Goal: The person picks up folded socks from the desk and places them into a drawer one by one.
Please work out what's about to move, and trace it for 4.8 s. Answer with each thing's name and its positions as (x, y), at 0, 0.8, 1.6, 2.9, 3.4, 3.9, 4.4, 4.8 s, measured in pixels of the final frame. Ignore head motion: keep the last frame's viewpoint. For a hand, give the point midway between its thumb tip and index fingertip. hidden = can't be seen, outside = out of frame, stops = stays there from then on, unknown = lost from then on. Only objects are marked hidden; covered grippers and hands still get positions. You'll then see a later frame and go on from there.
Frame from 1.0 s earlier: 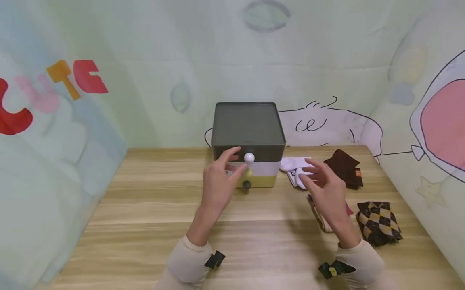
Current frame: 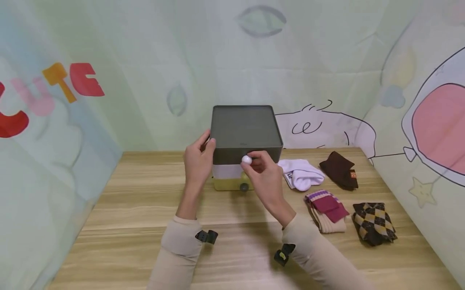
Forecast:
dark gray drawer with white knob: (247, 155) (249, 178) (248, 190) stops
magenta and beige striped socks: (326, 210) (326, 210) (326, 210) (325, 210) (321, 211) (316, 206) stops
right hand: (236, 160) (240, 184) (253, 198) (315, 199) (315, 201) (313, 191) stops

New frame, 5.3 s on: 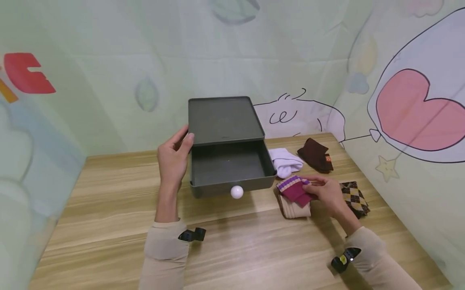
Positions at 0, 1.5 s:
magenta and beige striped socks: (294, 195) (221, 159)
right hand: (292, 180) (225, 144)

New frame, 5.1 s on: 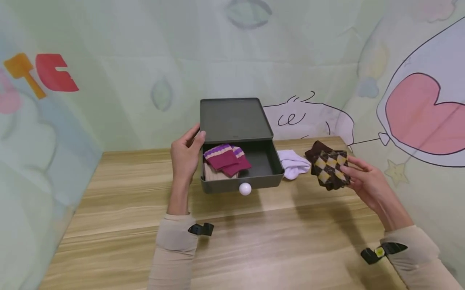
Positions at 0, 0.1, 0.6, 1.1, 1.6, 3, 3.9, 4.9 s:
dark gray drawer with white knob: (243, 183) (243, 183) (243, 183) (243, 183) (243, 183) (243, 183) (243, 180) (238, 148)
brown and tan argyle socks: (331, 169) (319, 159) (275, 140) (257, 154) (251, 159) (247, 163) (254, 157) hidden
right hand: (334, 164) (323, 153) (278, 132) (259, 142) (249, 147) (239, 160) (234, 192) (230, 157)

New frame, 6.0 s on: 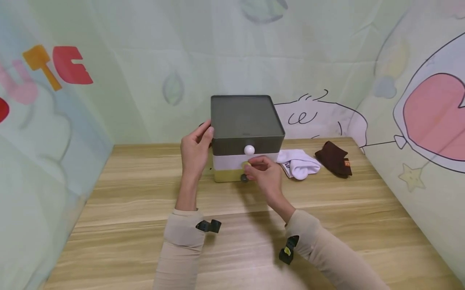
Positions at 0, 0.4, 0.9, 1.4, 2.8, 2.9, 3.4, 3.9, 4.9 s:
white drawer with yellow knob: (245, 162) (246, 168) (249, 189) (249, 195) (254, 194) stops
right hand: (238, 164) (238, 171) (241, 193) (243, 202) (300, 154) (297, 154) (292, 154) (289, 159) (290, 165)

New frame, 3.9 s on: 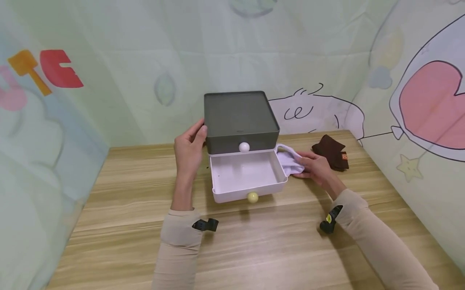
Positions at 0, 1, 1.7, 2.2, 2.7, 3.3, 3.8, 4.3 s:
white drawer with yellow knob: (250, 191) (250, 191) (250, 191) (250, 191) (250, 191) (250, 191) (250, 191) (244, 177)
white socks: (290, 161) (291, 162) (305, 139) (252, 166) (245, 172) (240, 172) (243, 167) (243, 167)
right hand: (286, 156) (287, 161) (309, 137) (260, 158) (252, 171) (252, 162) (251, 201) (236, 182)

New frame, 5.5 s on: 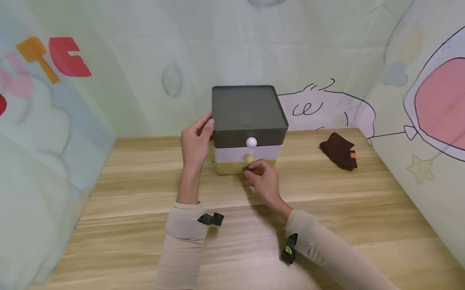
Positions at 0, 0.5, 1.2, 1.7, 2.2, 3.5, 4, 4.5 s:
yellow drawer with dark knob: (244, 168) (246, 173) (250, 202) stops
dark brown socks with orange tag: (339, 151) (339, 151) (339, 151) (339, 151) (338, 146) (301, 174) (264, 182) (248, 182)
right hand: (238, 170) (238, 176) (259, 207) unknown

